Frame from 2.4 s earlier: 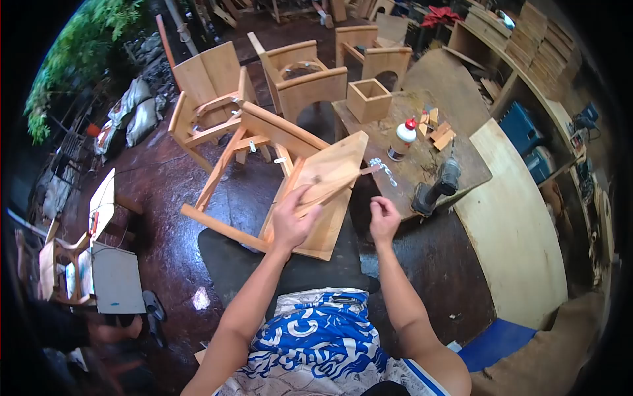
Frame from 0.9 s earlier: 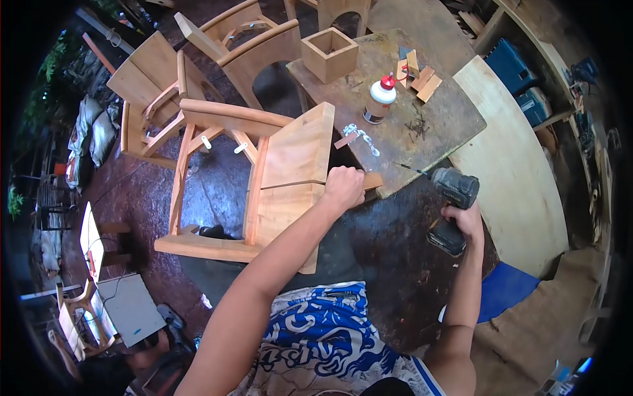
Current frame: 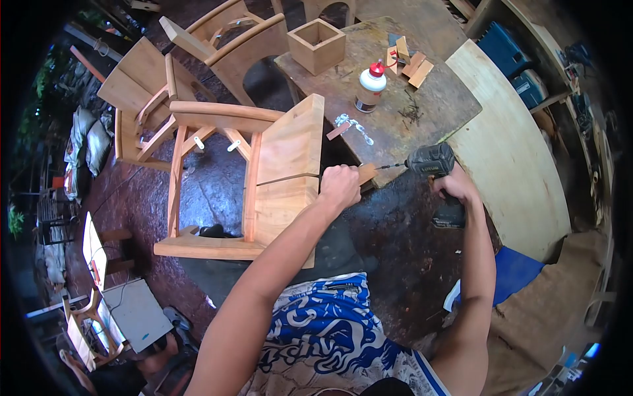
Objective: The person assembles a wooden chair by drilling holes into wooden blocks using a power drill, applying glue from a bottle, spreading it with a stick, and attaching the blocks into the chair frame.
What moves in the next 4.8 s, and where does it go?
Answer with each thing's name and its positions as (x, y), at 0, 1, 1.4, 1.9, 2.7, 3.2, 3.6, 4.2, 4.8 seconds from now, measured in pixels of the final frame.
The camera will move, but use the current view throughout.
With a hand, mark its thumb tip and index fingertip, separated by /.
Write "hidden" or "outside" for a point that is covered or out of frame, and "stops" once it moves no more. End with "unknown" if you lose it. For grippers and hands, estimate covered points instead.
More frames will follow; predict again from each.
black cordless drill: (438, 173) (432, 164) (430, 162) (421, 144) (420, 148) (415, 151) (414, 153) (410, 155) (411, 157)
right hand: (436, 188)/(432, 175) (432, 182)/(424, 168) (432, 179)/(422, 164) (431, 165)/(425, 159) (431, 172)/(420, 162) (425, 172)/(413, 159) (423, 172)/(413, 155) (423, 175)/(411, 159) (421, 177)/(410, 160)

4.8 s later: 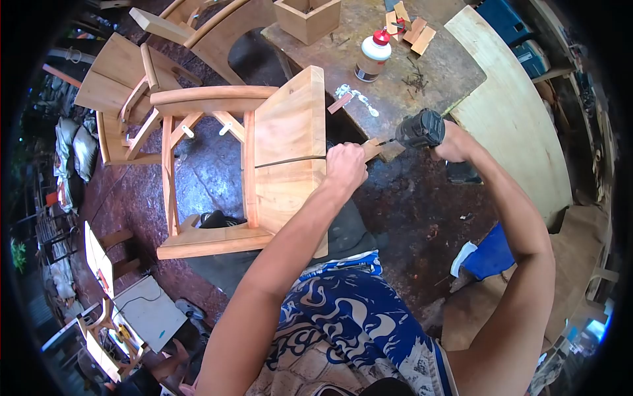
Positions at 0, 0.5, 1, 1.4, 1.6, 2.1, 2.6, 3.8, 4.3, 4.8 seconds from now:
wooden corner block with metal tab: (368, 150) (367, 151) (367, 151) (368, 151) (368, 151) (369, 151) (369, 152) (265, 153) (213, 183) (222, 202)
black cordless drill: (428, 137) (424, 137) (419, 137) (421, 139) (422, 137) (423, 138) (432, 141) (441, 116) (421, 111) (422, 112)
left hand: (364, 166)/(354, 159) (363, 167)/(353, 160) (362, 166)/(353, 159) (360, 167)/(353, 158) (361, 166)/(354, 158) (361, 167)/(354, 161) (361, 168)/(353, 161) (252, 179)/(275, 148) (211, 206)/(219, 190) (218, 221)/(225, 205)
right hand: (436, 155)/(423, 136) (435, 151)/(418, 135) (431, 149)/(416, 134) (422, 160)/(415, 137) (421, 156)/(415, 135) (422, 156)/(415, 134) (429, 159)/(422, 135) (429, 106)/(433, 108) (411, 111)/(418, 110) (408, 68)/(366, 49)

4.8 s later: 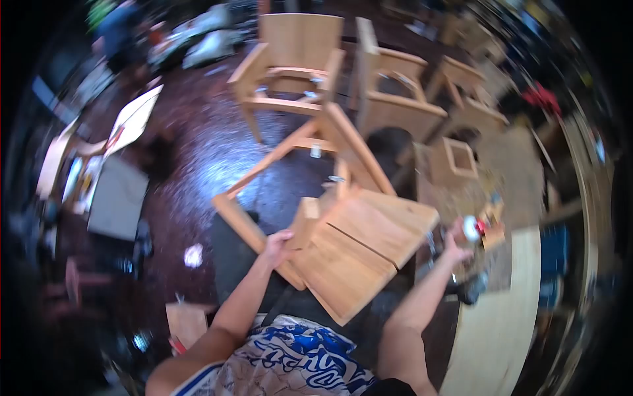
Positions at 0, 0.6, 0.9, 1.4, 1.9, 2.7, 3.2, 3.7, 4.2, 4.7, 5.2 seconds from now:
wooden corner block with metal tab: (304, 225) (304, 225) (301, 231) (299, 239) (299, 241) (298, 240) (299, 240) (299, 239) (289, 223) (293, 221) (313, 229)
wood glue bottle with red cap: (465, 232) (506, 206) (469, 211) (342, 212) (339, 201) (333, 198) (338, 195) (348, 198) (343, 216) (349, 223) (411, 234)
left hand: (289, 233)/(302, 228) (292, 233)/(305, 231) (288, 232)/(306, 232) (281, 235)/(305, 233) (282, 236)/(305, 234) (281, 236)/(303, 233) (282, 237)/(305, 232) (282, 237)/(303, 231) (274, 222)/(300, 223) (275, 219)/(302, 218) (296, 223)/(323, 230)
right hand: (473, 253)/(463, 222) (506, 200)/(503, 188) (430, 214)/(435, 188) (338, 221)/(351, 197) (337, 206)/(345, 183) (330, 202)/(341, 178) (333, 197)/(345, 176) (345, 200)/(355, 179) (344, 225)/(352, 190) (349, 231)/(356, 199) (425, 251)/(431, 206)

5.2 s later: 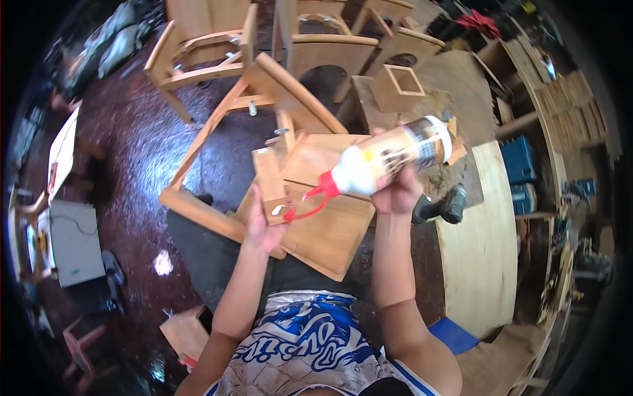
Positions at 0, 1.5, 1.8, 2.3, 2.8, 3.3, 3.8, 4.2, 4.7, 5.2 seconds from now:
wooden corner block with metal tab: (271, 186) (263, 176) (281, 162) (262, 167) (261, 171) (268, 176) (273, 179) (278, 183) stops
wood glue bottle with red cap: (388, 158) (430, 168) stops
thin flat wooden stick: hidden (387, 174) (414, 171) (303, 186) (302, 192) (300, 203) (299, 206) (298, 213) (302, 209) (308, 199)
left hand: (251, 186)/(282, 184) (245, 180)/(274, 180) (262, 166)/(290, 161) (247, 170)/(273, 154) (248, 173)/(272, 156) (248, 176)/(274, 165) (251, 177)/(279, 170) (255, 181)/(286, 172) (258, 184)/(289, 179) (255, 189)/(286, 183)
right hand: (411, 172)/(401, 123) (386, 181)/(386, 181) (418, 188)/(420, 185) (321, 204)/(320, 199) (316, 210)/(314, 208) (316, 218)/(314, 216) (319, 216)/(315, 216) (318, 222)/(315, 224) (325, 217)/(318, 218) (330, 207)/(326, 207)

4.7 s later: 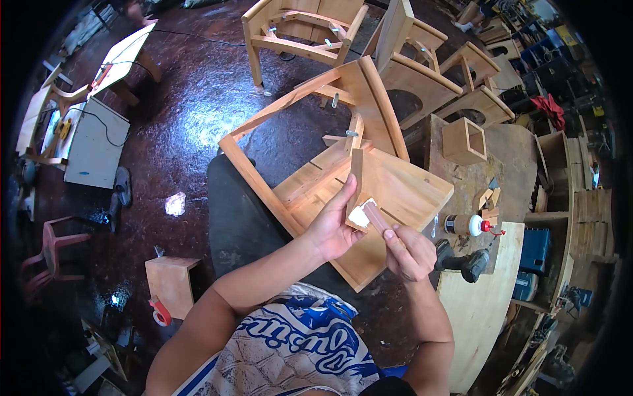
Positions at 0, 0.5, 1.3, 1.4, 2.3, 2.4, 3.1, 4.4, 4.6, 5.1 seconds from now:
wooden corner block with metal tab: (361, 190) (358, 189) (357, 216) (354, 214) (361, 217) (359, 215) (355, 211) (299, 167) (300, 166) (304, 164)
thin flat wooden stick: (376, 218) (385, 211) (372, 200) (370, 202) (377, 207) (383, 206) (372, 212) (435, 221) hidden hidden
left hand: (345, 178)/(371, 186) (340, 181)/(366, 188) (354, 241)/(355, 220) (351, 236)/(355, 217) (359, 243)/(361, 219) (356, 241)/(358, 221) (353, 234)/(357, 219) (293, 181)/(302, 176) (292, 180)/(303, 175) (313, 173)/(306, 162)
right hand: (391, 233)/(389, 232) (399, 226)/(401, 226) (389, 219)/(392, 215) (387, 226)/(389, 223) (394, 227)/(400, 223) (395, 225)/(399, 221) (387, 230)/(391, 226) (425, 223)/(428, 217) (430, 222)/(436, 220) (423, 155)/(422, 147)

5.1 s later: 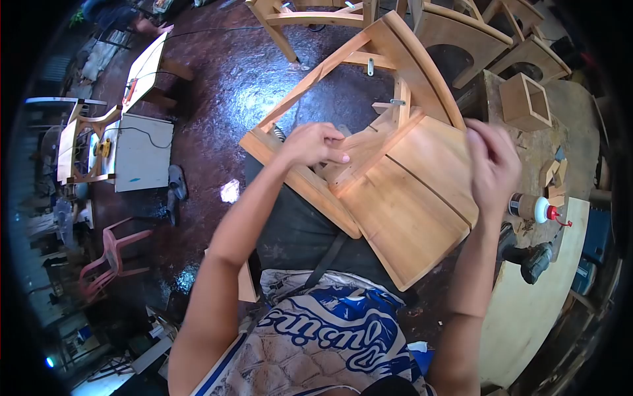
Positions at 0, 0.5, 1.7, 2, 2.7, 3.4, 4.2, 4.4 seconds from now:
wooden corner block with metal tab: (336, 148) (347, 147) (357, 91) (355, 98) (337, 165) stops
left hand: (347, 159)/(340, 145) (331, 157)/(328, 144) (348, 114)/(353, 109) (314, 112)/(306, 101) (326, 164)/(322, 155) (321, 172)/(321, 164) stops
right hand: (475, 133)/(472, 121) (371, 137)/(361, 130) (377, 104)/(353, 82) (367, 107)/(355, 87) (348, 163)/(335, 157) (344, 166)/(334, 160) (348, 165)/(341, 160) (347, 165)/(343, 161)

